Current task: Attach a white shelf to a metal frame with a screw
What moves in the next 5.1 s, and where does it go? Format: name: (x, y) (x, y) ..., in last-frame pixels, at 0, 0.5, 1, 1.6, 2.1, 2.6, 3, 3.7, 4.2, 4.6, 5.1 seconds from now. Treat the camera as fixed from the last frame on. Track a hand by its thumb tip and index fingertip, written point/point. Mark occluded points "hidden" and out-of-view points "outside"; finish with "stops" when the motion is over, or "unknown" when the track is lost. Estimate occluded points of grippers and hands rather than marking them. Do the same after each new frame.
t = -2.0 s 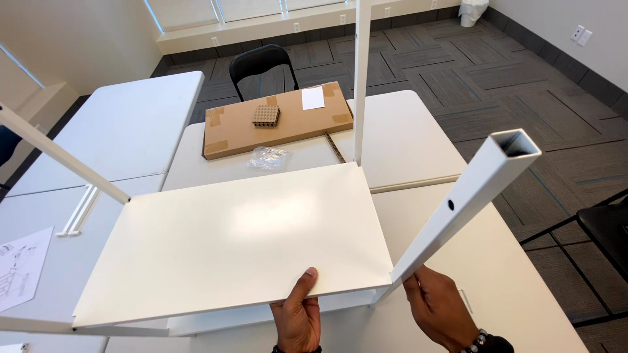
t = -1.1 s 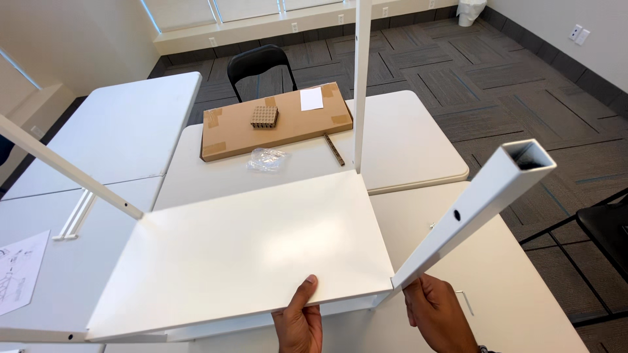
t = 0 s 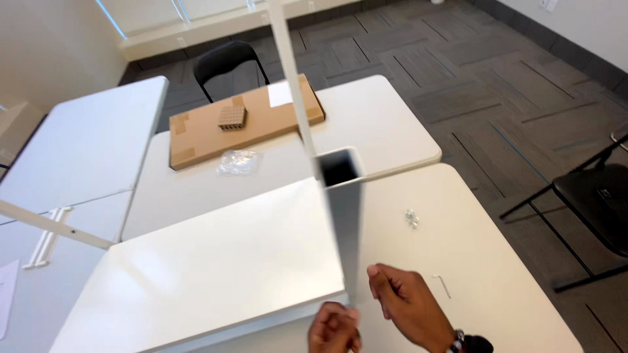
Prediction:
white shelf panel: (211, 270) (211, 270) (211, 270) (211, 270) (211, 270) (211, 258) (229, 259) (211, 263) (207, 268) stops
small silver screw: hidden (418, 222) (413, 223) (418, 201) (402, 180) (345, 162) (317, 161) (312, 156) (316, 167) (316, 170) (315, 173)
left hand: (357, 311)/(347, 320) (419, 281)/(417, 286) (410, 276)/(408, 282) (407, 267)/(415, 274) (304, 263)/(294, 284) (295, 175)/(294, 185) (294, 177)/(288, 201) (285, 159)/(284, 182) (282, 157)/(282, 181) (283, 156)/(280, 186) (284, 157)/(276, 187)
right hand: (372, 269)/(380, 302) (429, 234)/(429, 239) (414, 225)/(415, 226) (420, 208)/(418, 207) (404, 181)/(395, 179) (349, 168)/(343, 163) (323, 163)/(322, 160) (310, 155)/(307, 153) (317, 164)/(319, 165) (314, 167)/(316, 161) (313, 169)/(316, 163)

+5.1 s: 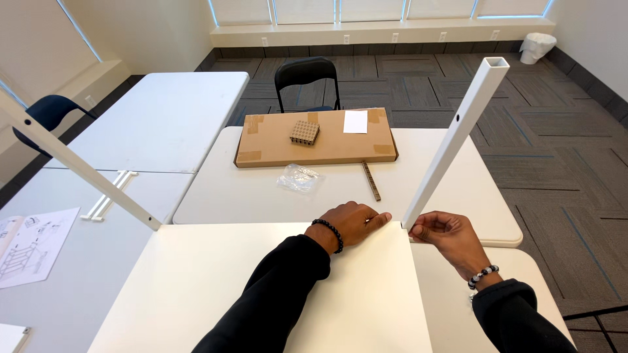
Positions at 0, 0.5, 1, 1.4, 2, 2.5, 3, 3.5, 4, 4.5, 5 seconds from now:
right hand: (409, 228)/(413, 222) (408, 224)/(412, 222) (408, 229)/(413, 222) (409, 230)/(415, 221) (409, 225)/(411, 223) (415, 222)/(415, 227) (423, 215)/(412, 239) (423, 210)/(415, 237) (419, 215)/(412, 235) (419, 216)/(414, 239) (420, 217)/(410, 233)

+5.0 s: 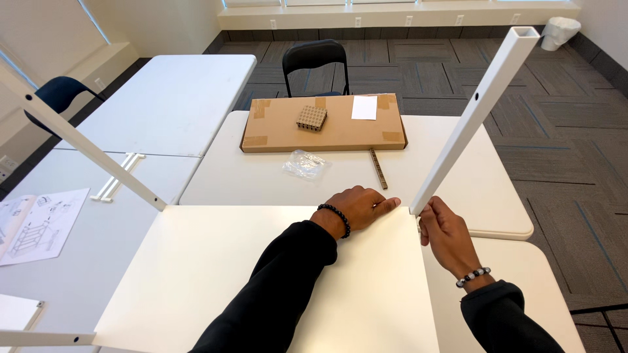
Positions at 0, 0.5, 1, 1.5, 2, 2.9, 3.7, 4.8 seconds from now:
left hand: (398, 198)/(375, 224) (398, 198)/(374, 223) (398, 197)/(373, 224) (398, 197)/(373, 223) (396, 197)/(377, 222) (400, 196)/(359, 206) (400, 199)/(360, 208) (398, 199)/(360, 212)

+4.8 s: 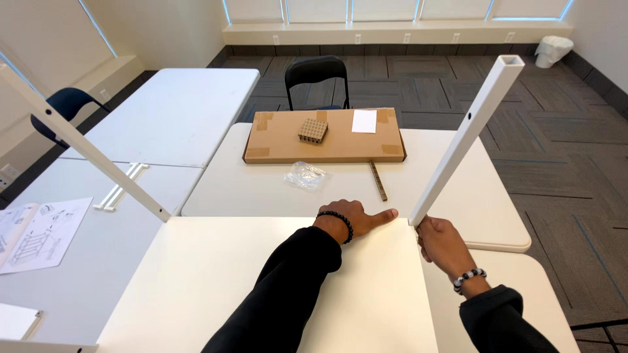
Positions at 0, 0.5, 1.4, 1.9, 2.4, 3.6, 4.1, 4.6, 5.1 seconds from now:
white shelf panel: (278, 288) (283, 290) (283, 290) (283, 290) (283, 290) (283, 290) (273, 290) (288, 289) (281, 301)
small silver screw: hidden hidden (494, 313) (492, 311) outside outside outside outside outside
left hand: (397, 207)/(360, 220) (405, 284)/(399, 274) outside outside outside outside (65, 351)/(78, 341) outside outside
right hand: (423, 219)/(421, 237) (435, 244)/(436, 271) (510, 319)/(505, 316) (498, 313)/(495, 314) outside outside (144, 347)/outside outside outside

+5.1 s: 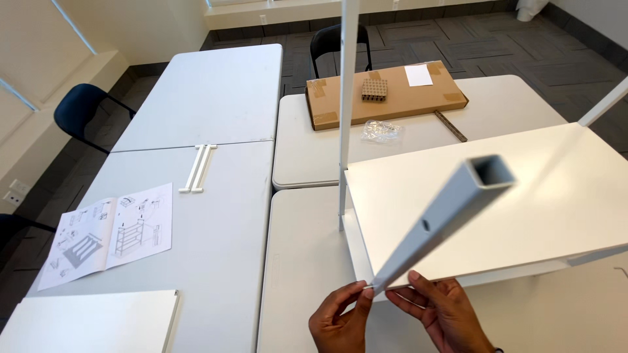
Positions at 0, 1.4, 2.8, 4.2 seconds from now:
white shelf panel: (496, 204) (505, 185) stops
small silver screw: (369, 286) (363, 254) (368, 254) (366, 259)
left hand: (369, 290)/(361, 283) (366, 257)/(361, 252) (365, 255)/(362, 237) (365, 251)/(365, 258)
right hand: (412, 276)/(429, 303) (407, 248)/(409, 271) (408, 248)/(404, 270) (406, 249)/(409, 273)

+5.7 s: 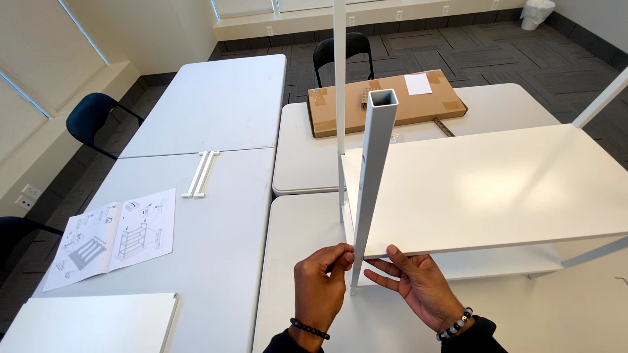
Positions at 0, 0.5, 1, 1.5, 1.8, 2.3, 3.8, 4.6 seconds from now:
left hand: (348, 255)/(356, 250) (352, 253)/(353, 253) (346, 255)/(350, 248) (350, 258)/(354, 245) (352, 252)/(351, 239) (351, 251)/(351, 237) (350, 251)/(339, 253) (343, 258)/(344, 255)
right hand: (392, 248)/(393, 272) (392, 249)/(385, 266) (392, 249)/(384, 264) (393, 249)/(381, 264) stops

